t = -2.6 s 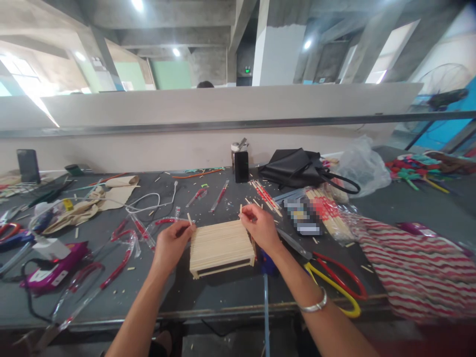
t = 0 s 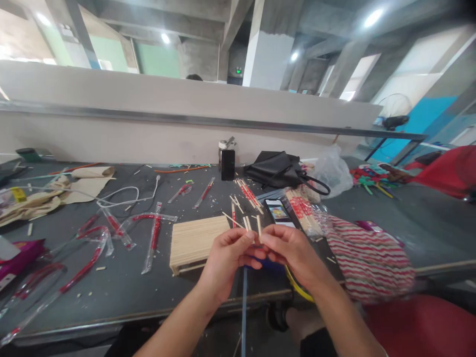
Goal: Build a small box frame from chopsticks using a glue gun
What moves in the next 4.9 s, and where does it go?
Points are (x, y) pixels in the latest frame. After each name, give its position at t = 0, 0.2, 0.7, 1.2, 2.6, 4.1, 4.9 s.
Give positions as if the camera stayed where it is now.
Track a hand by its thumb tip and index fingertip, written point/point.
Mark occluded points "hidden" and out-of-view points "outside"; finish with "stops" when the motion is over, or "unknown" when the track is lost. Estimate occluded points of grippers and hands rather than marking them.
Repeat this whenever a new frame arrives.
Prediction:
short chopstick piece: (247, 226) (253, 231) (261, 234) (270, 244) (266, 243) (267, 246) (263, 241)
short chopstick piece: (249, 225) (256, 231) (264, 234) (274, 245) (269, 243) (269, 246) (266, 243)
short chopstick piece: (259, 226) (260, 233) (267, 234) (275, 256) hidden hidden (269, 243)
left hand: (257, 232)/(256, 239) (265, 239)/(263, 244) (272, 242)/(269, 250) (277, 251)/(278, 263) (274, 250)/(273, 261) (277, 252)/(275, 264) (274, 250)/(271, 258)
right hand: (261, 234)/(262, 241) (261, 245)/(262, 252) (269, 250)/(271, 257) (276, 243)/(275, 252) (270, 244)/(265, 248) (269, 242)/(264, 248) (276, 224)/(269, 231)

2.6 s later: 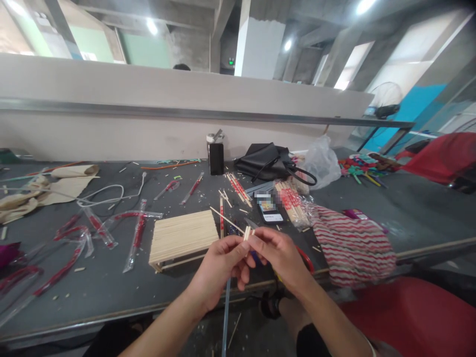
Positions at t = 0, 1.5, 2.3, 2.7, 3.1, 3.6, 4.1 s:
short chopstick piece: (246, 236) (247, 239) (242, 235) (217, 222) (199, 220) (215, 230) (234, 229)
short chopstick piece: (248, 236) (249, 239) (245, 236) (221, 222) (202, 220) (218, 230) (236, 229)
short chopstick piece: hidden hidden (248, 236) (225, 221) (207, 220) (222, 231) (238, 229)
left hand: (252, 242)/(252, 254) (255, 245)/(255, 256) (252, 243)/(251, 251) (229, 230)/(231, 238) (210, 233)/(211, 241) (225, 238)/(226, 250) (240, 230)/(240, 251)
right hand: (249, 237)/(246, 241) (249, 235)/(246, 241) (258, 217)/(252, 224) (254, 220)/(252, 223) (259, 224)/(256, 226) (233, 228)/(225, 231) (236, 229)/(235, 236)

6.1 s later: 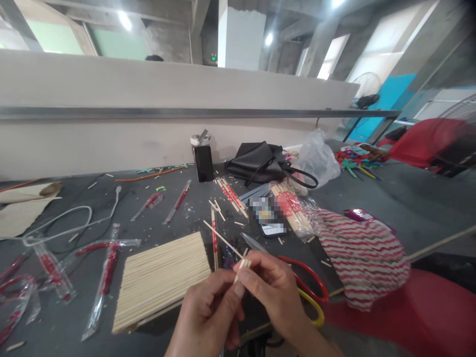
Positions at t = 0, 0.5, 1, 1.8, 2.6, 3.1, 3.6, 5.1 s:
short chopstick piece: (241, 270) (240, 271) (241, 275) (245, 299) (192, 265) (205, 267) (227, 282) (189, 312)
short chopstick piece: (244, 269) (243, 270) (244, 273) (248, 300) (195, 265) (209, 267) (231, 282) (204, 328)
short chopstick piece: (247, 269) (246, 270) (247, 272) (251, 300) (198, 264) (212, 265) (234, 280) hidden
short chopstick piece: hidden hidden hidden hidden (225, 221) (219, 266) (238, 279) hidden
left hand: (247, 281)/(247, 293) (247, 282)/(245, 303) (250, 290)/(245, 311) (251, 312)/(253, 327) (202, 281)/(215, 285) (218, 282)/(225, 290) (237, 297)/(241, 312) (197, 333)/(208, 353)
right hand: (239, 270)/(237, 277) (239, 273)/(238, 279) (239, 278)/(239, 283) (238, 234)/(238, 237) (221, 226)/(226, 238) (219, 283)/(225, 290) (233, 284)/(233, 277) (200, 304)/(208, 310)

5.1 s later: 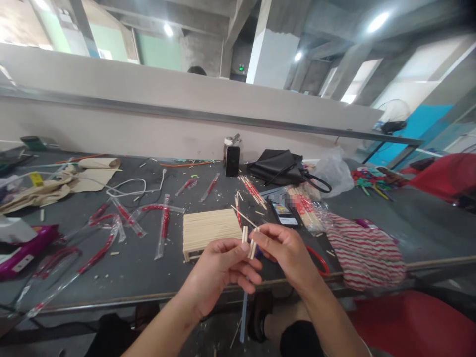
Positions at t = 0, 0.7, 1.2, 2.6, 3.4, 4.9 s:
short chopstick piece: (245, 236) (249, 241) (249, 241) hidden hidden (184, 201)
short chopstick piece: (252, 248) (254, 250) (253, 250) (259, 243) (248, 244) (240, 198)
short chopstick piece: hidden hidden hidden (183, 210) (175, 239) (177, 238)
short chopstick piece: hidden hidden hidden (185, 208) (179, 240) (177, 242)
left hand: (251, 245)/(256, 258) (254, 249)/(263, 263) (255, 249)/(262, 263) (186, 219)/(183, 227) (170, 241)/(166, 250) (190, 207)/(189, 206)
right hand: (252, 232)/(252, 242) (251, 237)/(250, 245) (252, 235)/(253, 247) (262, 231)/(260, 240) (253, 231)/(251, 239) (241, 195)/(240, 200)

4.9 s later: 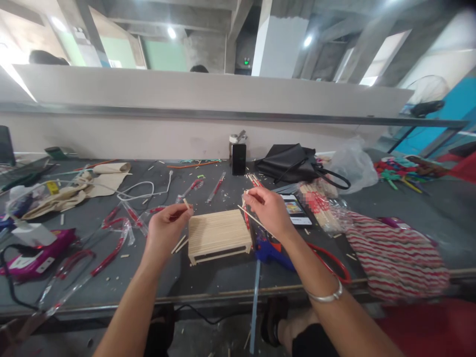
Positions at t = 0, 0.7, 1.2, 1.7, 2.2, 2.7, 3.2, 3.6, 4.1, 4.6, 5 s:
left hand: (193, 210)/(193, 209) (194, 213)/(193, 212) (194, 214)/(193, 214) (191, 215)/(192, 215) (191, 215)/(193, 219) stops
right hand: (245, 196)/(245, 200) (239, 201)/(239, 203) stops

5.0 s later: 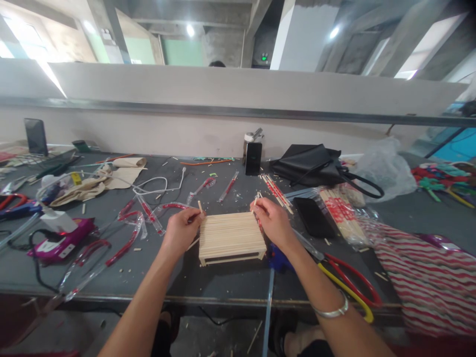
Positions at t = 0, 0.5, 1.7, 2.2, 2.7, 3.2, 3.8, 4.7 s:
short chopstick piece: (200, 207) (200, 207) (201, 206) (202, 207) (201, 207) (199, 205) (251, 221) (266, 221)
short chopstick piece: (256, 201) (255, 202) (254, 202) (254, 203) (255, 201) (258, 201) (268, 224) (277, 225)
left hand: (203, 214)/(206, 218) (203, 215)/(206, 219) (204, 215)/(206, 219) (204, 215)/(206, 218) (204, 215)/(207, 218) (201, 211)/(203, 214) (266, 234)/(265, 244) (278, 234)/(274, 249)
right hand: (255, 206)/(251, 208) (254, 205)/(250, 207) (254, 205)/(250, 206) (253, 206)/(250, 206) (254, 206)/(250, 206) (257, 206)/(254, 206) (262, 231)/(262, 235) (340, 226)/(321, 215)

